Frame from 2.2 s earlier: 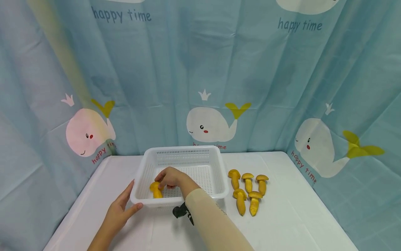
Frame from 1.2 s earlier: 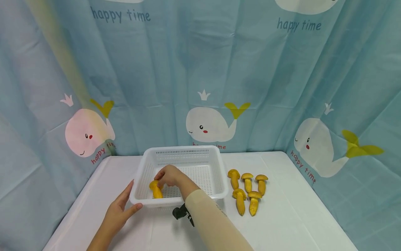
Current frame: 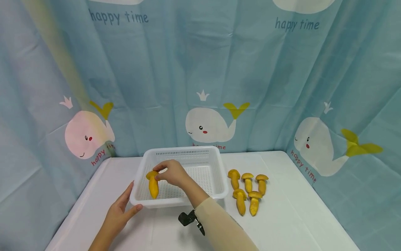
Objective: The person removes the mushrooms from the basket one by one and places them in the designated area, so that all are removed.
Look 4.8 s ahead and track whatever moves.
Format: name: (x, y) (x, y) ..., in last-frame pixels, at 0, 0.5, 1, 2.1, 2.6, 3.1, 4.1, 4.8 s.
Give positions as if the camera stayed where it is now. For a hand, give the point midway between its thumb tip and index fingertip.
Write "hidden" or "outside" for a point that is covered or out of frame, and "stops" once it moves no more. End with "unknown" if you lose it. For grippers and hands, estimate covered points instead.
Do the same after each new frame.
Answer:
yellow mushroom: (153, 184) (154, 184) (162, 183) (183, 189) (188, 191) (196, 188) (209, 180) (221, 175)
right hand: (148, 176) (149, 174) (159, 175) (182, 180) (186, 182) (194, 179) (208, 172) (220, 167)

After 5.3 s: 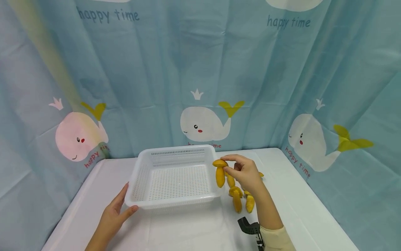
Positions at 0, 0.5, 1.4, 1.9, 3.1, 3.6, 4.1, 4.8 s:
yellow mushroom: (220, 173) (230, 172) (252, 184) (259, 188) (264, 195) (265, 198) stops
right hand: (219, 165) (229, 163) (252, 176) (258, 182) (262, 188) (262, 191) stops

